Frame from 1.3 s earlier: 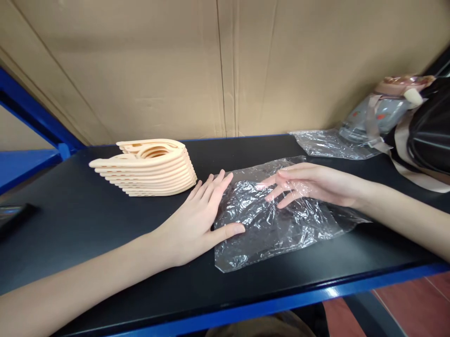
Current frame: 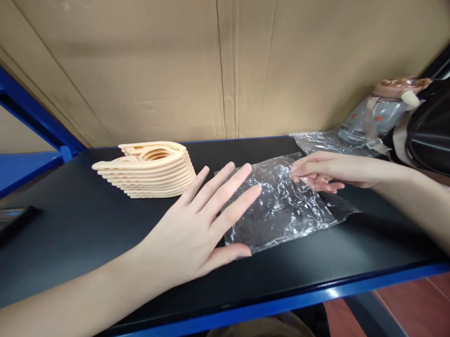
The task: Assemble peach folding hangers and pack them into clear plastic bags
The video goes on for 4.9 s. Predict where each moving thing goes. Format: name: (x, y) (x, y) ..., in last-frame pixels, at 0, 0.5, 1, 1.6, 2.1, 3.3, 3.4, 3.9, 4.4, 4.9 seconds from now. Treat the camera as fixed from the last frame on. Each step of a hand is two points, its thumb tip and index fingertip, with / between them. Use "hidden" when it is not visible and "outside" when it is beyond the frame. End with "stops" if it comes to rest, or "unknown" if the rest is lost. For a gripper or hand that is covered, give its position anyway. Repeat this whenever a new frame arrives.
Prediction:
clear plastic bag: (281, 204) (270, 202) (267, 205) (263, 206) (263, 187) (264, 206) (266, 206) (270, 211) stops
peach folding hanger: (146, 156) (146, 156) (149, 156) (181, 141) (253, 216) (324, 167) (319, 174) (290, 187) (274, 184) (249, 183)
left hand: (252, 247)/(261, 188) (137, 163)/(150, 109) (137, 166)/(150, 122) (174, 174)/(165, 95) (255, 238)/(251, 189) (231, 206)/(234, 182) (231, 206)/(234, 183) (233, 207)/(235, 184) (231, 205)/(235, 183) (231, 202)/(235, 182)
right hand: (291, 174)/(298, 184) (284, 177)/(313, 192) (282, 174)/(304, 194) (285, 171)/(303, 174) (266, 257)/(254, 187) (324, 170)/(314, 141) (324, 178)/(306, 145) (297, 201)/(278, 171) (297, 192)/(280, 162) (274, 190)/(267, 158)

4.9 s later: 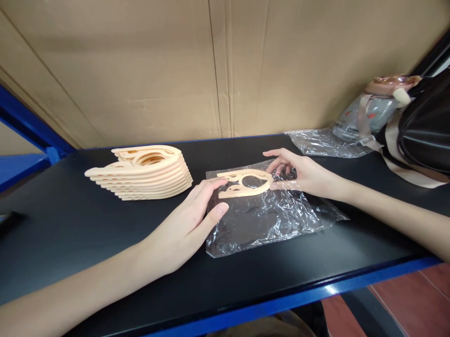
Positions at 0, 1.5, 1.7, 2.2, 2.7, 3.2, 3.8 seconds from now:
clear plastic bag: (266, 208) (260, 205) (260, 205) (262, 204) (260, 204) (261, 204) (276, 199)
peach folding hanger: (139, 159) (139, 159) (139, 159) (139, 159) (139, 159) (144, 158) (240, 200)
left hand: (225, 203)/(230, 182) (225, 198)/(233, 182) (227, 200)/(233, 182) (231, 212)/(237, 173) (147, 170)/(149, 131) (138, 172)/(145, 141) (241, 222)/(238, 172)
right hand: (270, 189)/(262, 157) (259, 190)/(253, 153) (259, 189)/(254, 152) (266, 180)/(260, 146) (283, 163)/(277, 137) (279, 165)/(274, 144) (263, 233)/(247, 164)

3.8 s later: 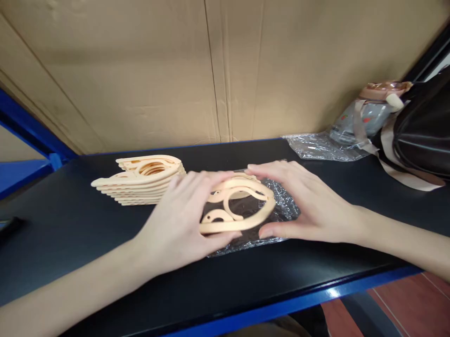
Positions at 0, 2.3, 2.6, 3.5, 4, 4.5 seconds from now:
clear plastic bag: (271, 204) (255, 207) stops
peach folding hanger: (236, 206) (277, 209) (264, 213) (250, 217) (248, 218) (246, 219)
left hand: (237, 227)/(234, 178) (199, 203)/(217, 201) (207, 201)/(218, 201) (226, 234)/(220, 203) (222, 232)/(223, 201) (221, 232)/(223, 202)
right hand: (259, 238)/(242, 171) (302, 216)/(270, 165) (295, 218)/(264, 169) (283, 217)/(253, 172) (282, 218)/(252, 174) (280, 220)/(251, 176)

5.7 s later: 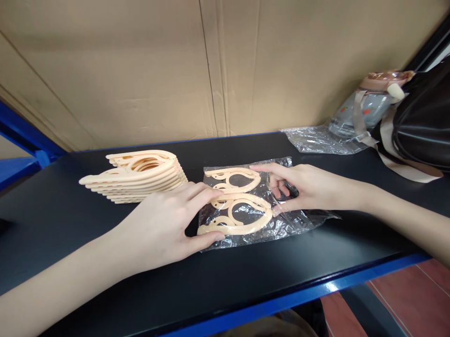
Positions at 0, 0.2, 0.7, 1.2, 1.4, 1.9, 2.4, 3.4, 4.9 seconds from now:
peach folding hanger: (237, 214) (237, 215) (255, 230) stops
peach folding hanger: (134, 166) (134, 166) (134, 166) (136, 164) (147, 160) (240, 208) (249, 209) (274, 183) (238, 181)
left hand: (223, 228)/(220, 198) (217, 223)/(220, 196) (139, 175)/(146, 141) (129, 173)/(137, 148) (136, 170)/(145, 140) (231, 225)/(234, 180) (243, 233)/(236, 165) (226, 215)/(223, 190) (211, 192)/(214, 183)
right hand: (274, 216)/(249, 168) (277, 210)/(253, 165) (286, 168)/(270, 143) (282, 171)/(270, 144) (281, 172)/(268, 146) (270, 236)/(257, 158) (265, 226)/(242, 170) (284, 200)/(265, 143) (264, 184)/(257, 153)

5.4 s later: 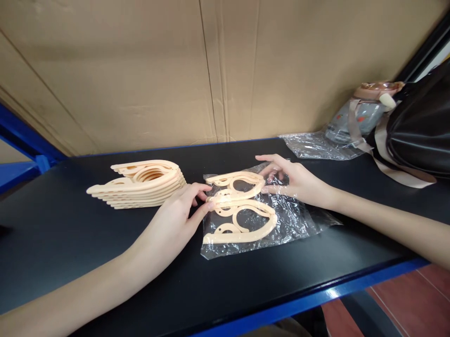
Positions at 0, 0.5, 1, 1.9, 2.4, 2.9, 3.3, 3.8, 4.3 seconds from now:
clear plastic bag: (260, 210) (271, 216) (272, 217) (271, 221) (270, 219) (269, 220) (266, 220) stops
left hand: (215, 199)/(212, 192) (221, 207)/(217, 205) (209, 193)/(211, 177) (215, 214)/(219, 179) (215, 213)/(218, 179) (217, 207)/(219, 180) (218, 205)/(218, 177) (213, 202)/(221, 167) (132, 185)/(140, 154)
right hand: (263, 191)/(255, 160) (270, 195)/(258, 160) (268, 195)/(256, 162) (266, 199)/(253, 165) (263, 205)/(253, 164) (261, 206)/(255, 166) (263, 206)/(254, 168) (263, 204)/(253, 165) (293, 213)/(267, 159)

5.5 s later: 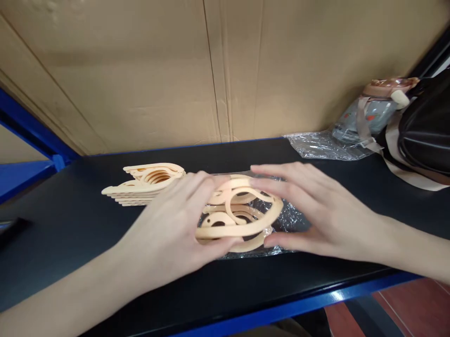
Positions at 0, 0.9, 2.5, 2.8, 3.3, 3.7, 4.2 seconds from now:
clear plastic bag: (271, 215) (262, 210) (254, 212) stops
peach folding hanger: (239, 210) (338, 178) (271, 225) (251, 226) (237, 225) stops
left hand: (235, 230)/(231, 185) (227, 261)/(244, 204) (178, 237)/(173, 242) (185, 235)/(174, 245) (184, 236)/(180, 237) (185, 251)/(172, 251) (196, 245)/(164, 250)
right hand: (267, 241)/(248, 185) (340, 183)/(316, 148) (304, 234)/(265, 180) (291, 240)/(257, 180) (274, 230)/(248, 184) (274, 234)/(248, 189) (273, 233)/(248, 192)

